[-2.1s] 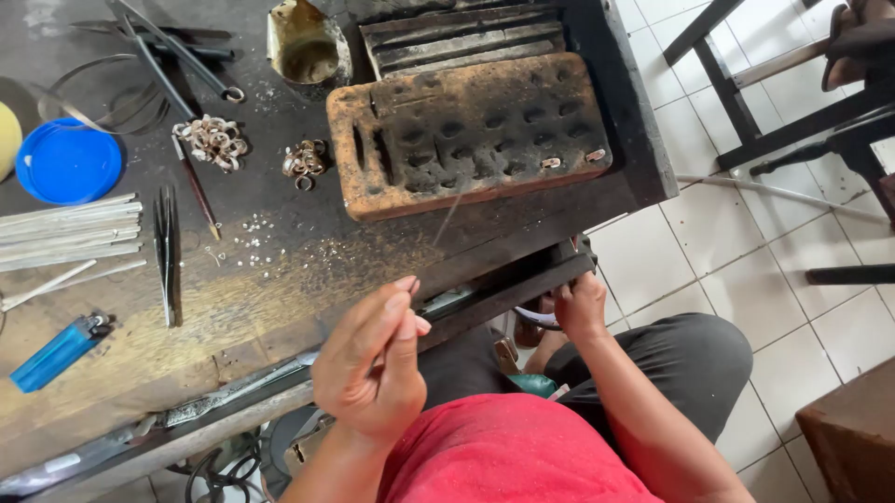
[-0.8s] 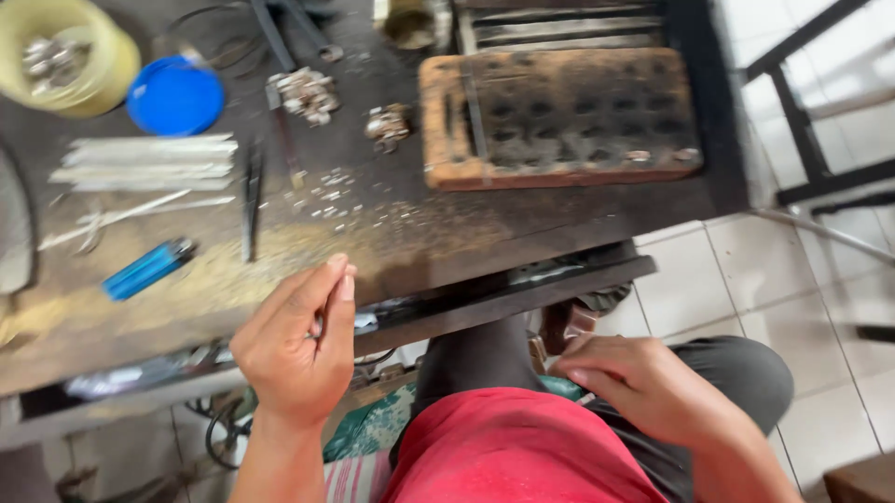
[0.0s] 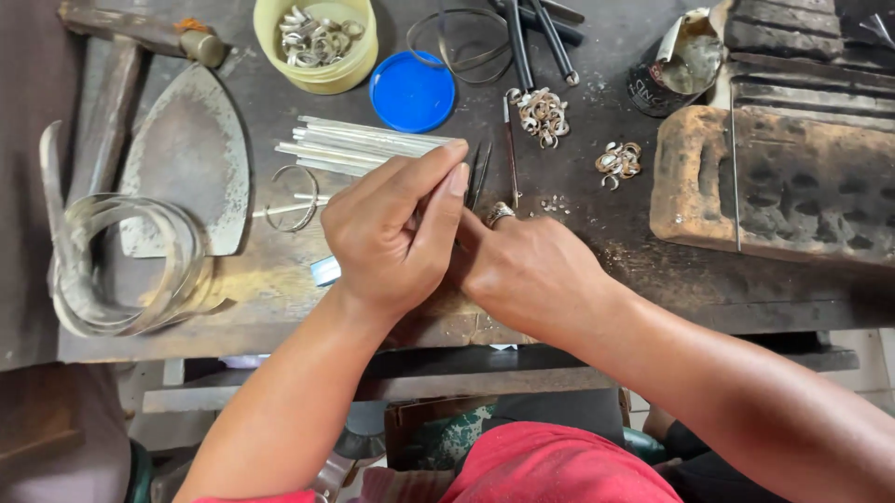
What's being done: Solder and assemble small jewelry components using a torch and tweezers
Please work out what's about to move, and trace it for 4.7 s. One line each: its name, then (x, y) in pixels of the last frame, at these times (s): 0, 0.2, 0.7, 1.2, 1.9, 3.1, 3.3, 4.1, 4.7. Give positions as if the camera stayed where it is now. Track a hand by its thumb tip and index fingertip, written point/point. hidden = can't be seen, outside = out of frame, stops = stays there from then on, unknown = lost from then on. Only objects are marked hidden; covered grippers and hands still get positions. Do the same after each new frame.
dark metal tweezers: (477, 182) (482, 183) (678, 302) (741, 322) outside outside (844, 248) (810, 117) outside
small silver ring: outside outside outside outside outside (829, 240) (703, 185) hidden hidden
left hand: (453, 170)/(458, 147) (460, 167)/(464, 149) (626, 313)/(628, 254) (641, 316)/(635, 262) (665, 379)/(639, 350) (665, 359)/(625, 344) (640, 357)/(601, 343) (631, 350)/(581, 342) (574, 363)/(570, 345)
right hand: (493, 261)/(480, 251) (485, 249)/(476, 251) (665, 306)/(677, 291) (708, 318)/(727, 307) outside outside (805, 203)/(813, 219) (739, 109)/(753, 92) outside

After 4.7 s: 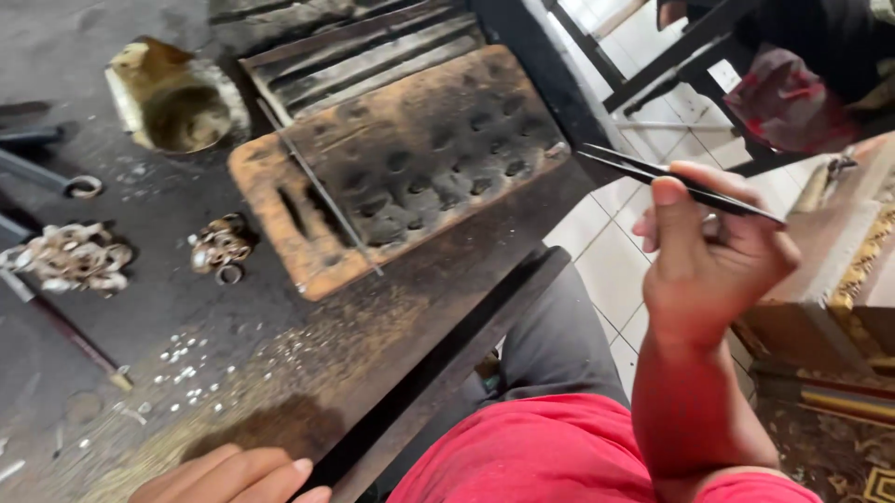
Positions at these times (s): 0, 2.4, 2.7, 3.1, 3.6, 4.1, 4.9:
dark metal tweezers: (682, 186) (55, 166) (27, 177) outside (466, 433) (392, 348) (399, 322)
small silver ring: (84, 186) (84, 186) (68, 195) (35, 254) hidden hidden hidden
left hand: (318, 493)/(305, 476) outside outside outside (176, 483)/outside (167, 479)/(188, 499) (231, 469)/(228, 496)
right hand: (667, 176)/(679, 173) (22, 167)/(98, 147) outside/(13, 183) outside (450, 399)/(372, 392) (429, 319)/(386, 320) (343, 454)/(324, 448)

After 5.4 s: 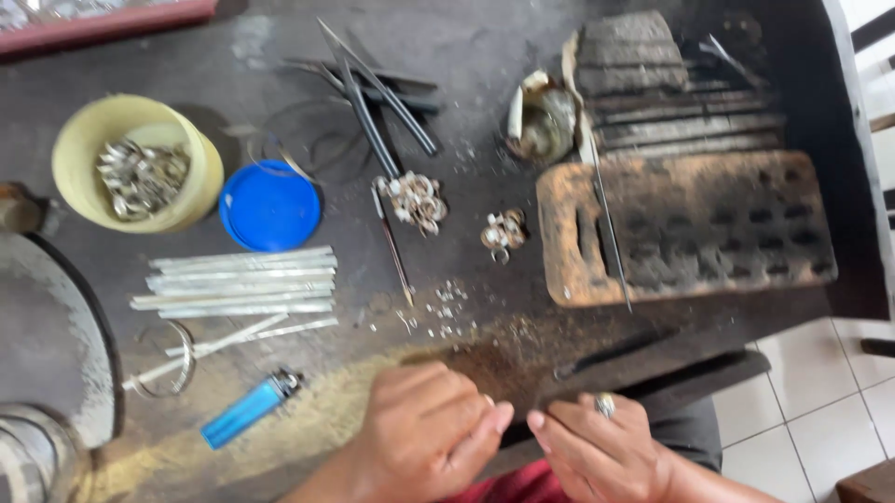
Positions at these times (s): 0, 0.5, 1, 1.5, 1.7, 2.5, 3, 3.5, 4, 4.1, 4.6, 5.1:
small open metal ring: (499, 254) (499, 254) (499, 254) (499, 254) (499, 254) (499, 254) (521, 294) (548, 343) (548, 413) (549, 407) (539, 410) (536, 414)
left hand: (510, 401)/(478, 427) (506, 400)/(464, 421) (532, 429)/(493, 444) (535, 421)/(488, 441) (538, 421)/(491, 437) (506, 370)/(492, 371) (506, 275)/(496, 287) (539, 349)/(542, 357) (541, 418)/(543, 414) (537, 425)/(535, 396) (532, 418)/(536, 410) (532, 420)/(533, 411)
right hand: (556, 447)/(541, 427) (547, 426)/(533, 420) (547, 425)/(538, 416) (551, 421)/(539, 410) (554, 420)/(543, 412) (636, 391)/(616, 382) (666, 368)/(620, 359) (656, 388)/(639, 379) (562, 411)/(556, 405) (564, 410)/(558, 405) (555, 410)/(548, 394) (552, 414)/(544, 403)

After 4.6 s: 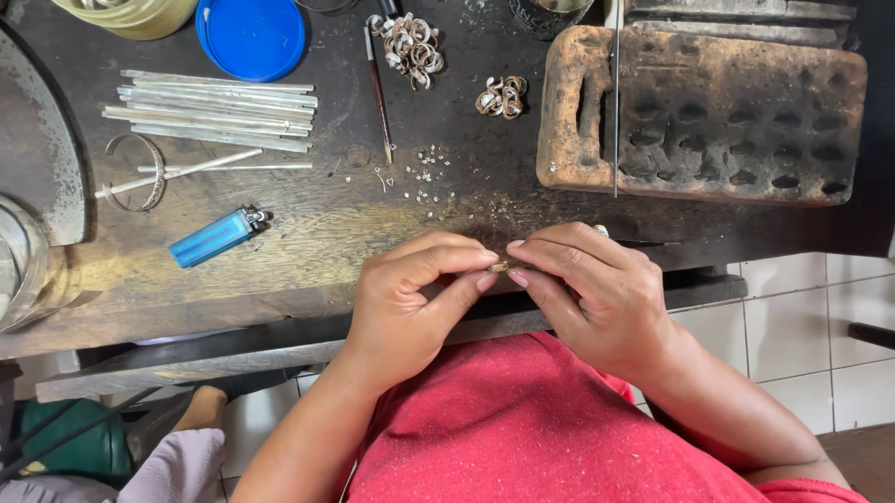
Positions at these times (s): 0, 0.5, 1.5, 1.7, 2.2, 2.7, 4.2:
small red-handled brush: (379, 95) (379, 95) (379, 95) (379, 95) (375, 42) outside (589, 268)
small open metal ring: (499, 265) (496, 269) (472, 253) (470, 249) (472, 263) (477, 266) (473, 249)
left hand: (492, 272)/(496, 263) (491, 274)/(493, 264) (466, 259)/(468, 253) (463, 256)/(464, 251) (462, 278)/(467, 266) (469, 274)/(470, 269) (466, 255)/(466, 249)
right hand: (515, 267)/(512, 251) (512, 271)/(506, 260) (541, 260)/(531, 247) (493, 199)/(478, 210) (393, 135)/(398, 139) outside (600, 277)/(615, 265)

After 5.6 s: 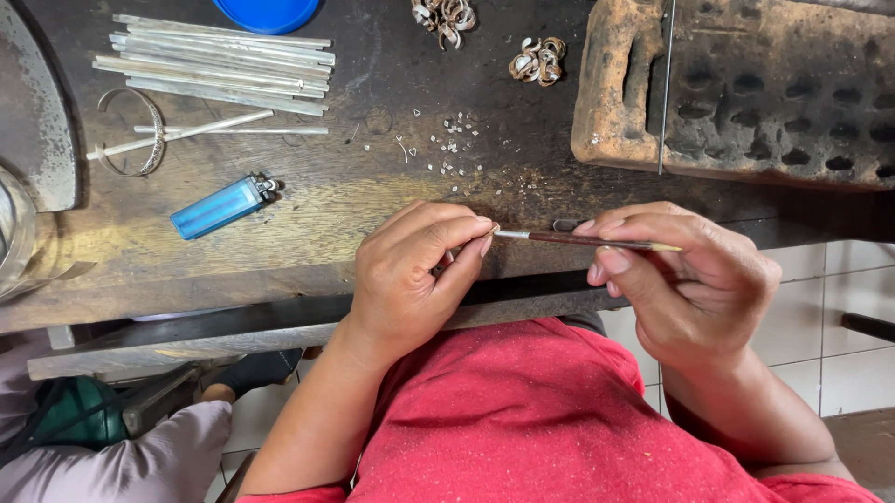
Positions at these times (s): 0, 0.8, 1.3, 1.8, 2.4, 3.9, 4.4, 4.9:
dark metal tweezers: (571, 224) (571, 224) (571, 224) (571, 224) (571, 224) (571, 224) (627, 229) (709, 256)
small red-handled brush: (587, 240) (721, 76) hidden hidden (594, 235) (661, 237) (671, 181) (671, 181)
small open metal ring: (494, 228) (500, 231) (505, 232) (500, 226) (496, 226) (504, 236) (507, 238) (517, 226)
left hand: (487, 234)/(489, 228) (490, 234)/(495, 228) (496, 236)/(501, 231) (492, 231)/(490, 228) (487, 231)/(489, 224) (496, 238)/(496, 238) (500, 242)/(501, 239) (509, 231)/(510, 229)
right hand: (602, 242)/(613, 236) (814, 93)/(767, 139) unknown

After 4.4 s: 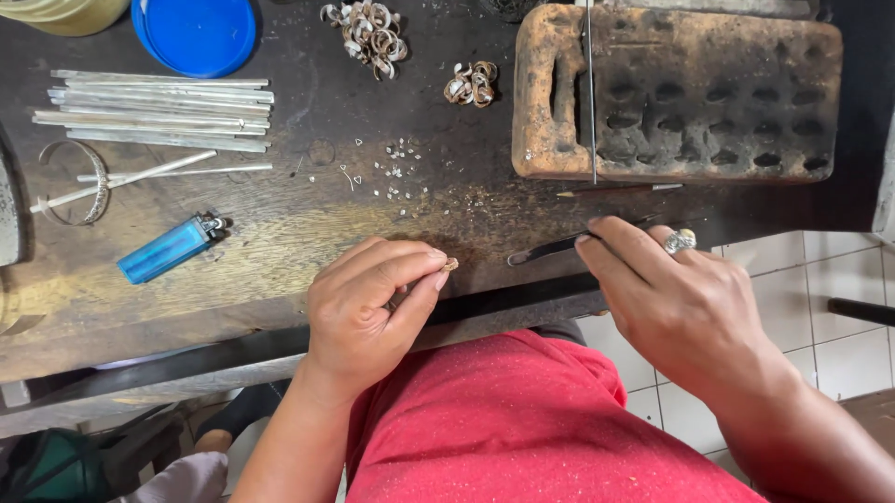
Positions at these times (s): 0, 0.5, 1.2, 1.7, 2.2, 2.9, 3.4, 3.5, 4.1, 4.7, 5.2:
dark metal tweezers: (566, 245) (643, 271) (566, 239) (558, 238) (560, 242) (560, 245) (560, 245) (559, 245) (568, 246) (575, 234) (572, 236)
small open metal ring: (450, 263) (459, 249) (450, 246) (451, 245) (451, 246) (451, 246) (451, 248) (451, 247) stops
left hand: (443, 267)/(444, 264) (452, 255)/(452, 253) (445, 250)/(443, 247) (446, 250)/(444, 247) (446, 250)/(444, 247) (447, 251)/(444, 248) (445, 253)/(443, 247) (446, 254)/(444, 248) (448, 249)/(446, 243) stops
right hand: (636, 234)/(588, 235) (583, 275)/(605, 253) (515, 233)/(530, 220) (513, 230)/(527, 222) (514, 234)/(529, 223) (515, 235)/(526, 227) (515, 235)/(527, 227) (515, 235)/(526, 227) (520, 234)/(533, 229) (544, 242)/(547, 233) (540, 245)/(545, 233)

